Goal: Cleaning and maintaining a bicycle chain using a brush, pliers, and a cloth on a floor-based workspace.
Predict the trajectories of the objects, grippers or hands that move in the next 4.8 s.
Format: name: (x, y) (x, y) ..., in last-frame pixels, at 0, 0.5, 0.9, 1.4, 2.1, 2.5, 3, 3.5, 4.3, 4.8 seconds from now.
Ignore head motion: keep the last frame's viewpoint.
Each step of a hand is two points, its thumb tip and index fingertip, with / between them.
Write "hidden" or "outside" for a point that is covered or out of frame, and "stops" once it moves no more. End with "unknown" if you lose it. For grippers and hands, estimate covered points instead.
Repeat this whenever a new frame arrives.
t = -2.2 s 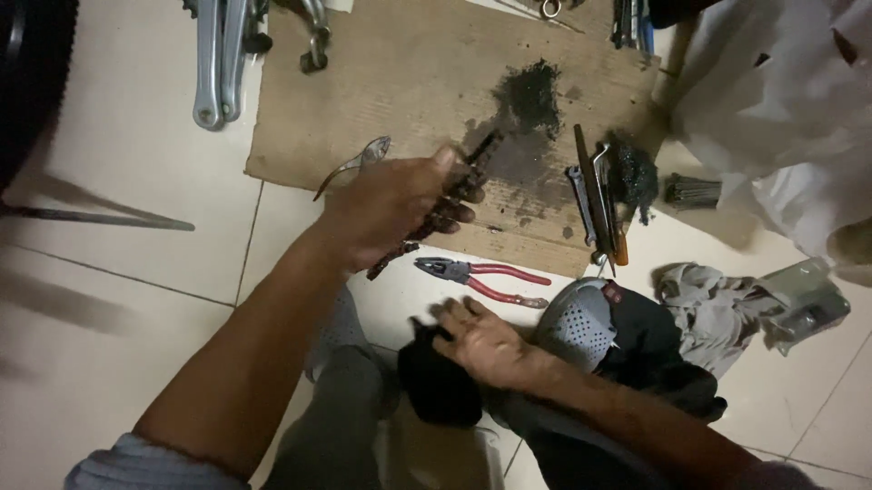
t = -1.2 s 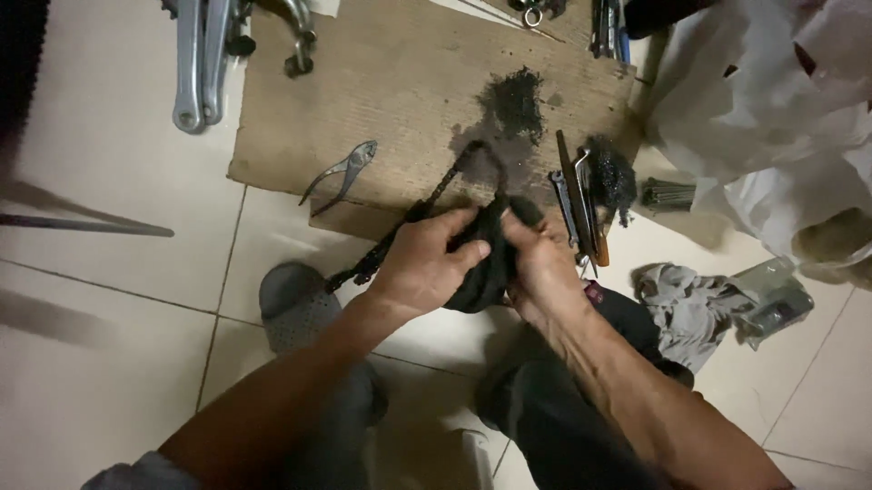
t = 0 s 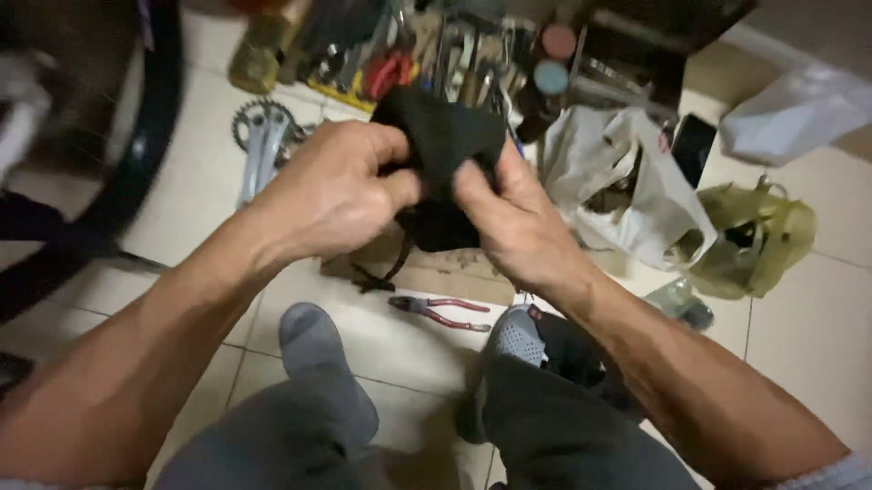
bicycle chain: (401, 259) (279, 328) (530, 431) (356, 450) (438, 453) (419, 489) (542, 318) (437, 430) (556, 281) (452, 173)
black cloth: (439, 163) (431, 280) (497, 418) (528, 409) (615, 440) (671, 479) (500, 405) (606, 315) (493, 343) (474, 328)
left hand: (426, 180)/(428, 187) (379, 12)/(375, 42) unknown
right hand: (475, 164)/(460, 119) (470, 250)/(473, 162) (587, 401)/(530, 327) (591, 368)/(572, 339) (704, 419)/(643, 348) (721, 460)/(670, 406) (520, 391)/(517, 361) (720, 321)/(678, 206) (513, 359)/(517, 343) (499, 359)/(504, 343)

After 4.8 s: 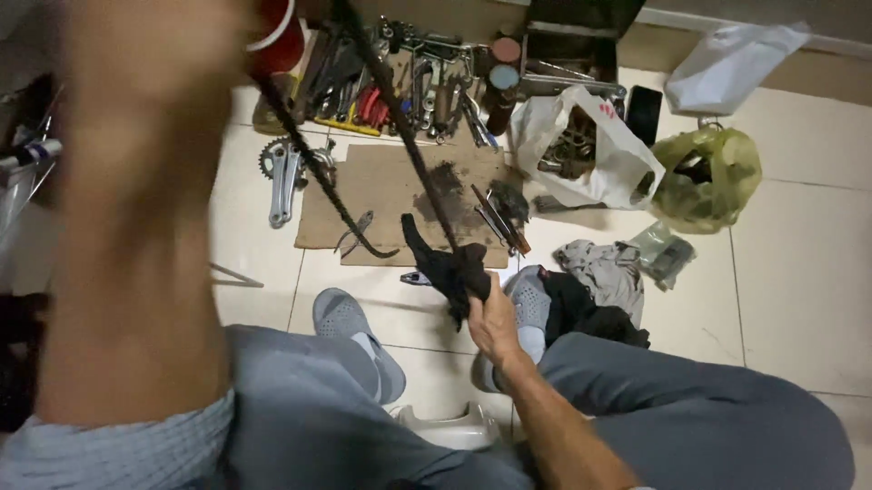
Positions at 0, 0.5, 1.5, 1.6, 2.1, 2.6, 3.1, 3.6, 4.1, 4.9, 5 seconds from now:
bicycle chain: (413, 150) (351, 135) (429, 150) (423, 156) (391, 222) (382, 242) (408, 248) (415, 223) (401, 216) (381, 207) (380, 209)
black cloth: (452, 272) (443, 219) (437, 275) (439, 275) (448, 231) (434, 240) (504, 212) (420, 272) (405, 234) (394, 252) (392, 256)
right hand: (476, 294)/(479, 282) (459, 216)/(467, 180) (439, 268)/(440, 246) (438, 270)/(439, 247) (446, 197)/(444, 199) (431, 209)/(427, 202) (553, 176)/(530, 169) (445, 230)/(419, 227) (421, 203)/(407, 212) (397, 230)/(392, 242) (397, 230)/(392, 244)

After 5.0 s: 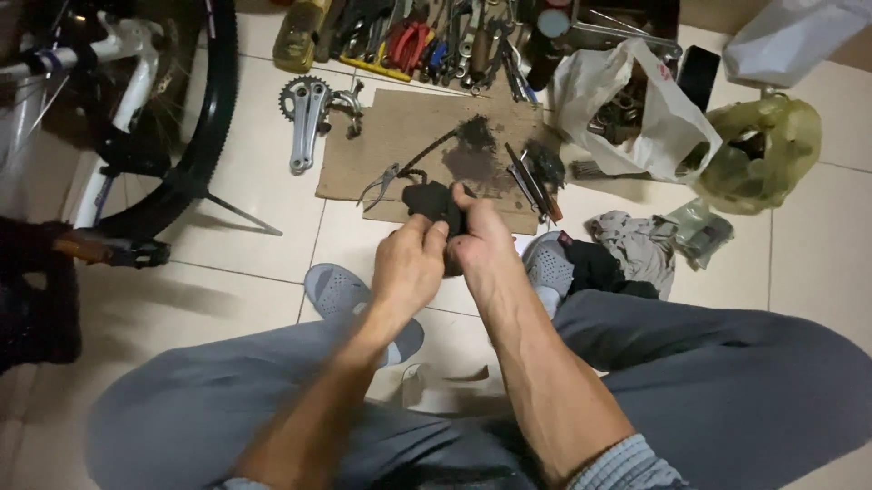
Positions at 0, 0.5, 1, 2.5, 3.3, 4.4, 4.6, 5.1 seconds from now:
bicycle chain: (428, 152) (419, 182) (406, 177) (416, 195) (427, 200) (397, 211) (401, 181) (389, 153)
black cloth: (436, 207) (447, 222) (445, 251) (467, 242) (472, 244) (581, 250) (566, 243) (508, 198)
left hand: (437, 225)/(436, 237) (443, 264)/(440, 271) (418, 187)/(417, 208) (445, 233)/(453, 230) (447, 205)/(444, 233) (359, 69)/(362, 98) (360, 73)/(360, 88) (360, 63)/(364, 70)
right hand: (442, 179)/(433, 194) (464, 172)/(449, 185) (432, 230)/(430, 211) (484, 202)/(490, 197) (457, 242)/(452, 211) (703, 254)/(700, 234) (635, 284)/(633, 279) (431, 197)/(446, 201)

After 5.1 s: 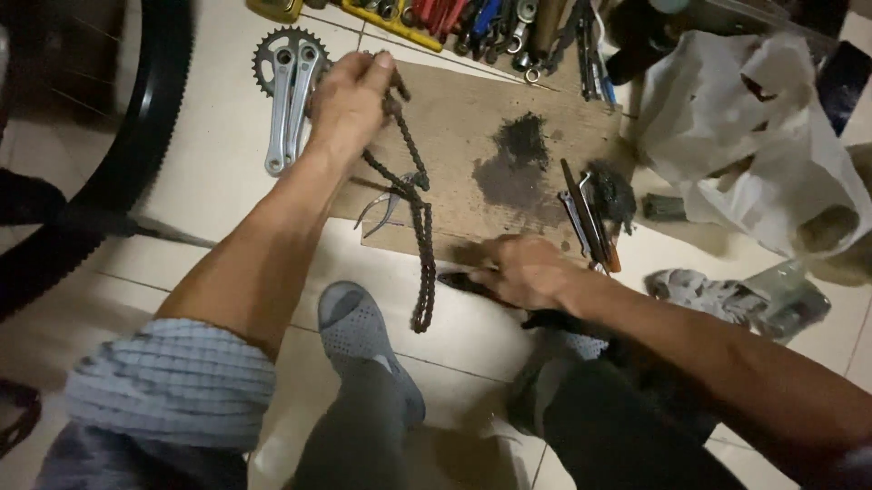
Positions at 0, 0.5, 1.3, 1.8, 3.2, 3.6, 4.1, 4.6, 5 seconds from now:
bicycle chain: (416, 204) (425, 180) (428, 167) (438, 124) (427, 141) (437, 161) (447, 162) (442, 161) (439, 156)
small silver pliers: (381, 207) (381, 207) (381, 207) (381, 207) (381, 207) (381, 207) (381, 207) (415, 187) (415, 194)
left hand: (386, 61)/(391, 67) (407, 45)/(414, 30) (420, 120)/(431, 93) (405, 143)/(425, 126) (371, 184)/(370, 154) (369, 194)/(367, 172) (376, 155)/(375, 153) (414, 196)/(401, 197) (415, 207)/(399, 204)
right hand: (469, 271)/(486, 266) (411, 230)/(442, 211) (431, 214)/(434, 179) (466, 144)/(441, 135) (474, 141)/(480, 145) (485, 139)/(486, 159) (521, 185)/(517, 195) (492, 229)/(513, 203) (477, 304)/(487, 262)

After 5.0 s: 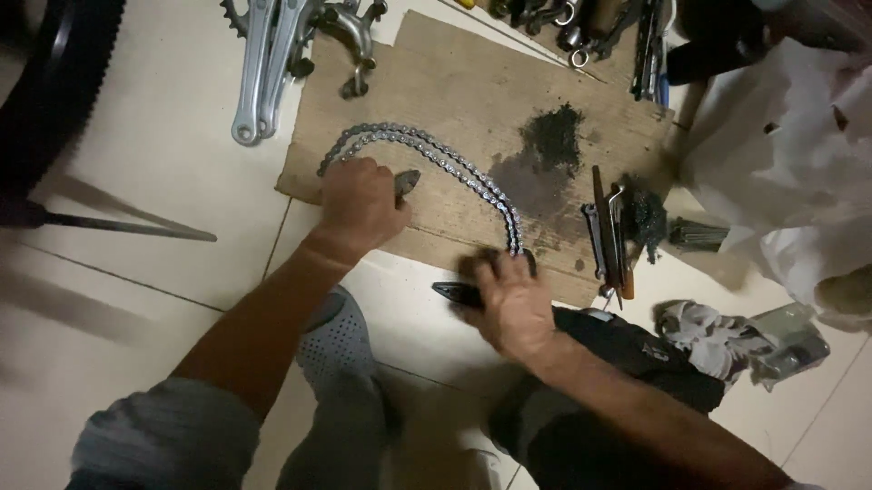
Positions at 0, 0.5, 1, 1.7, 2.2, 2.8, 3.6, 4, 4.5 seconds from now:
bicycle chain: (447, 158) (447, 158) (447, 158) (447, 158) (447, 158) (447, 158) (437, 155) (438, 153) (434, 146)
red-handled pliers: (466, 294) (461, 301) (479, 292) (485, 217) (594, 2) (442, 31) (430, 63) (430, 63) (425, 40)
small silver pliers: (402, 185) (392, 198) (392, 217) (472, 191) outside (450, 28) (451, 44) (451, 44) (447, 27)
left hand: (400, 201)/(381, 195) (395, 198)/(372, 219) (409, 212)/(391, 223) (461, 181)/(452, 208) (380, 189)/(372, 199) (372, 201)/(364, 200) (353, 169)/(324, 139) (346, 163)/(333, 146) (342, 161)/(334, 165)
right hand: (461, 316)/(476, 269) (464, 322)/(476, 303) (474, 285)/(465, 261) (443, 206)/(455, 197) outside (424, 74)/(445, 34) (535, 335)/(559, 315) (483, 190)/(510, 165) (430, 111)/(468, 79)

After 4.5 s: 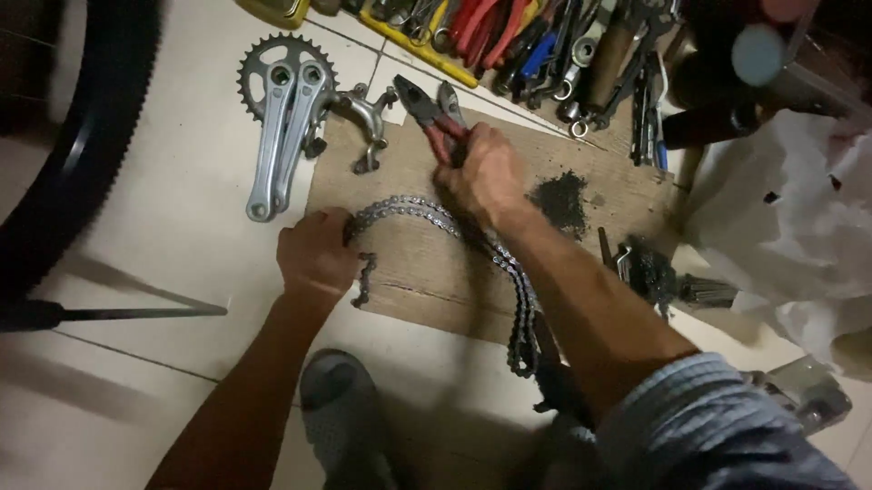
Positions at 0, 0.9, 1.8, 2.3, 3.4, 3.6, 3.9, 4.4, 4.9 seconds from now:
bicycle chain: (443, 218) (462, 225) (489, 232) (461, 216) (469, 221) (471, 228) (479, 234) (474, 234) (457, 228)
black cloth: (559, 381) (559, 381) (559, 381) (559, 381) (637, 409) (580, 369) (593, 386) (594, 398) (574, 390)
red-handled pliers: (433, 122) (481, 118) (518, 160) stops
small silver pliers: (452, 109) (476, 105) hidden hidden hidden hidden hidden hidden hidden
dark steel wool scrubber: (653, 274) hidden (647, 272) (581, 316) (494, 410) stops
left hand: (353, 233)/(345, 237) (361, 223)/(346, 226) (385, 240)/(377, 224) (370, 240)/(377, 223) (365, 237)/(357, 237) (368, 245)/(359, 245) (371, 246)/(354, 242) (370, 269)/(356, 288) (380, 278)/(383, 285)
right hand: (438, 183)/(473, 152) (546, 172)/(542, 113) (645, 292)/(685, 277) (584, 338)/(582, 295) (547, 366)/(559, 351) (562, 357)/(574, 340) (608, 360)/(623, 354) (565, 335)/(586, 330) (574, 319)/(575, 315)

